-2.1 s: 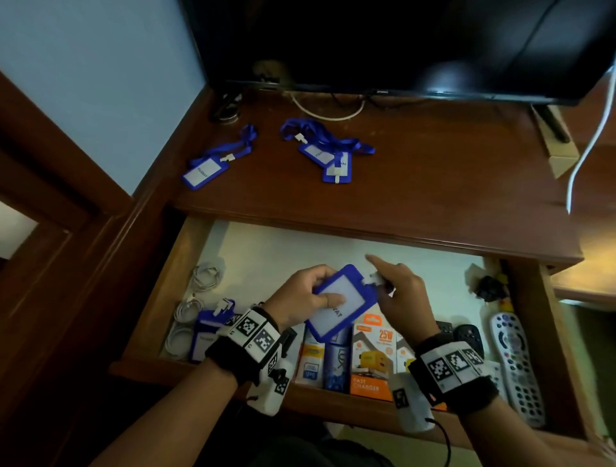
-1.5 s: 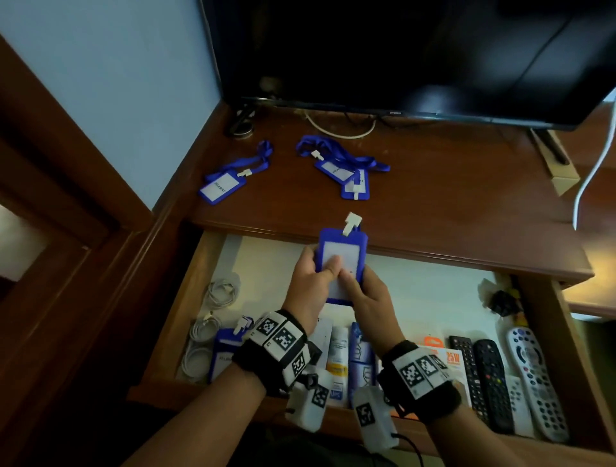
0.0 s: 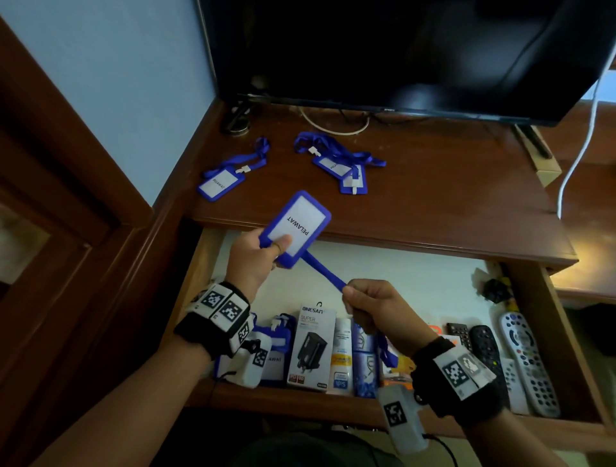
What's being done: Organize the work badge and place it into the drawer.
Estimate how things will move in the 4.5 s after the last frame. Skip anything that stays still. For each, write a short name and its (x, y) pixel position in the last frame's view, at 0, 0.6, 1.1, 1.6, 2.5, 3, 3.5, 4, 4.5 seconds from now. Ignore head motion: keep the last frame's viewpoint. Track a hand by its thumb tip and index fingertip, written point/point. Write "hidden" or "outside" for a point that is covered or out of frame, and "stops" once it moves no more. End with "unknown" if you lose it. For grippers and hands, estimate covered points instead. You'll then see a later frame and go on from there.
blue badge holder with lanyard: (296, 227) (342, 336) (323, 264) (308, 248) (337, 339) (339, 294) (308, 271) (272, 305) (271, 305)
left hand: (287, 236)/(283, 237) (323, 329)/(323, 325) (306, 269)/(313, 258) (296, 254)/(298, 248) (322, 336)/(322, 329) (322, 298)/(322, 287) (295, 276)/(292, 260) (262, 299)/(260, 297) (262, 293)/(258, 292)
right hand: (343, 287)/(354, 311) (337, 269)/(352, 288) (325, 295)/(337, 318) (311, 294)/(324, 317) (321, 300)/(337, 313) (337, 279)/(334, 288) (307, 263)/(305, 276) (346, 218)/(343, 213) (335, 203)/(344, 185)

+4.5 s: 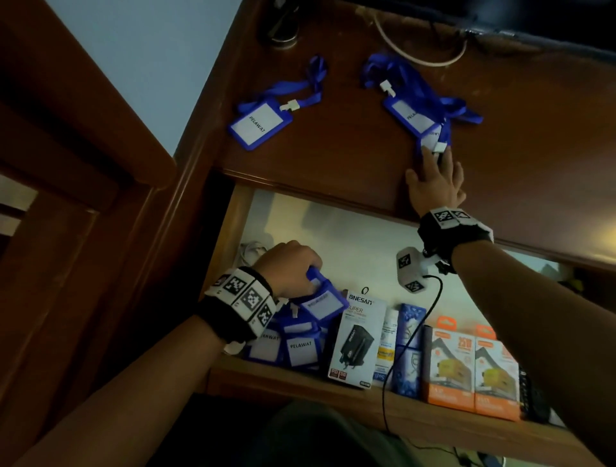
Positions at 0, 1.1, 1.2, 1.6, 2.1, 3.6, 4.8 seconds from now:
blue badge holder with lanyard: (322, 301) (325, 342) (325, 346) hidden hidden hidden hidden
blue badge holder with lanyard: (433, 143) (436, 199) (443, 203) (430, 255) (504, 302) hidden hidden
left hand: (311, 284)/(307, 283) (322, 339)/(332, 310) (325, 319)/(335, 293) (419, 271)/(414, 244) (541, 302)/(509, 286) unknown
right hand: (409, 172)/(425, 147) (439, 236)/(436, 220) (442, 240)/(442, 223) (450, 276)/(452, 272) (523, 319)/(529, 305) unknown

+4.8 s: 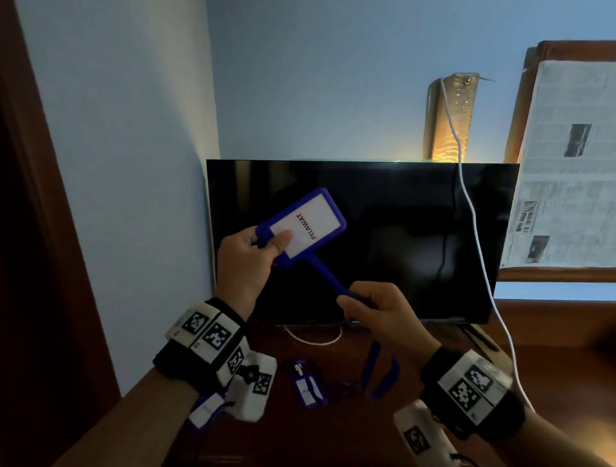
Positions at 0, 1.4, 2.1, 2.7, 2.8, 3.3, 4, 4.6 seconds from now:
blue badge holder with lanyard: (302, 227) (304, 282) (312, 354) (304, 324) (292, 349) outside outside outside
blue badge holder with lanyard: (309, 390) (309, 390) (309, 390) (309, 390) (308, 390) (305, 388) (310, 397) (319, 376)
left hand: (288, 230)/(283, 230) (290, 275)/(294, 272) (303, 327)/(311, 325) (266, 328)/(278, 326) (258, 353)/(268, 349) outside outside outside
right hand: (337, 296)/(348, 317) (310, 317)/(317, 333) (311, 307)/(325, 319) (284, 331)/(284, 350) (278, 358)/(278, 372) (303, 405)/(309, 376) (313, 413)/(316, 413) (323, 384)/(321, 384)

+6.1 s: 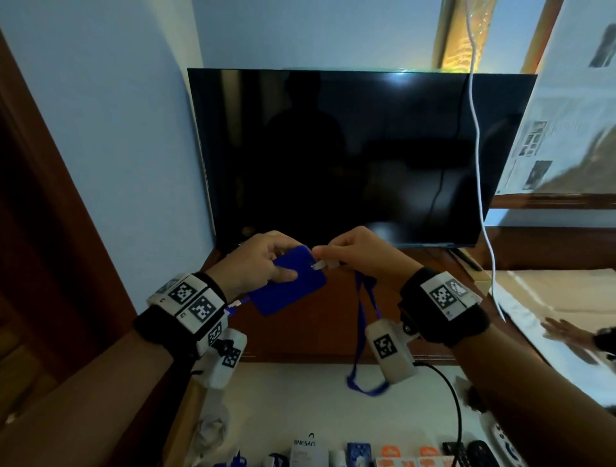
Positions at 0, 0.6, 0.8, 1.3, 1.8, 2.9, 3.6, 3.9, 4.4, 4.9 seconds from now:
blue badge holder with lanyard: (286, 280) (284, 258) (298, 266) (301, 264) (300, 301) (277, 220) (310, 304) (319, 286) (283, 216) (292, 270)
left hand: (299, 273)/(312, 252) (284, 246)/(282, 244) (289, 248)/(297, 235) (303, 249)/(289, 229) (289, 287)/(307, 269) (258, 227)/(258, 225) (289, 293)/(295, 292) (284, 271)/(300, 265) (259, 234)/(271, 228) (275, 270)/(275, 273)
right hand: (312, 249)/(328, 270) (331, 241)/(331, 257) (312, 250)/(314, 256) (297, 288)/(293, 266) (303, 304)/(298, 302) (322, 272)/(319, 290) (328, 262)/(327, 270) (327, 280)/(327, 287) (315, 277)/(318, 311) (303, 278)/(311, 292)

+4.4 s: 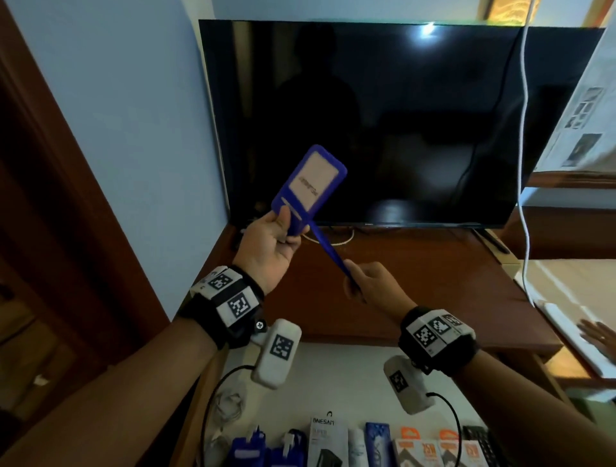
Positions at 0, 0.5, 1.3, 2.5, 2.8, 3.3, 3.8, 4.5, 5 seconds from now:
blue badge holder with lanyard: (310, 190) (324, 253) (355, 275) (229, 460) (228, 460) (240, 464) (244, 466) outside outside
blue badge holder with lanyard: (231, 294) (231, 294) (231, 294) (231, 294) (243, 300) (320, 341) (348, 384) (348, 335) (346, 278)
left hand: (285, 209)/(298, 204) (299, 250)/(299, 252) (312, 279)/(324, 270) (242, 455)/(233, 453) (246, 454)/(240, 442) (269, 438)/(258, 411) (341, 360)/(345, 362) (362, 311)/(367, 303) (323, 268)/(321, 266)
right hand: (344, 258)/(348, 295) (335, 261)/(345, 277) (328, 293)/(336, 298) (230, 320)/(234, 290) (240, 340)/(244, 297) (330, 362)/(318, 343) (358, 394)/(340, 378) (363, 289)/(353, 305) (359, 300)/(350, 294)

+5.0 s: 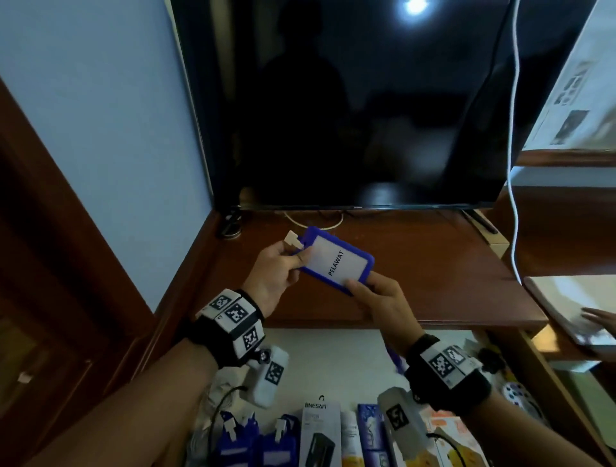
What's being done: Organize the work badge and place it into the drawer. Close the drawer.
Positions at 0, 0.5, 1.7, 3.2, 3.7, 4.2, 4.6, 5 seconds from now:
blue badge holder with lanyard: (335, 261) (323, 297) (333, 258) (316, 367) outside outside outside outside
left hand: (311, 251)/(309, 249) (304, 300)/(307, 294) (314, 270)/(320, 264) (292, 379)/(297, 366) (267, 445)/(260, 454) (282, 461)/(291, 429) outside outside
right hand: (349, 283)/(339, 277) (345, 306)/(353, 321) (320, 296)/(334, 310) (334, 396)/(330, 410) outside outside outside outside

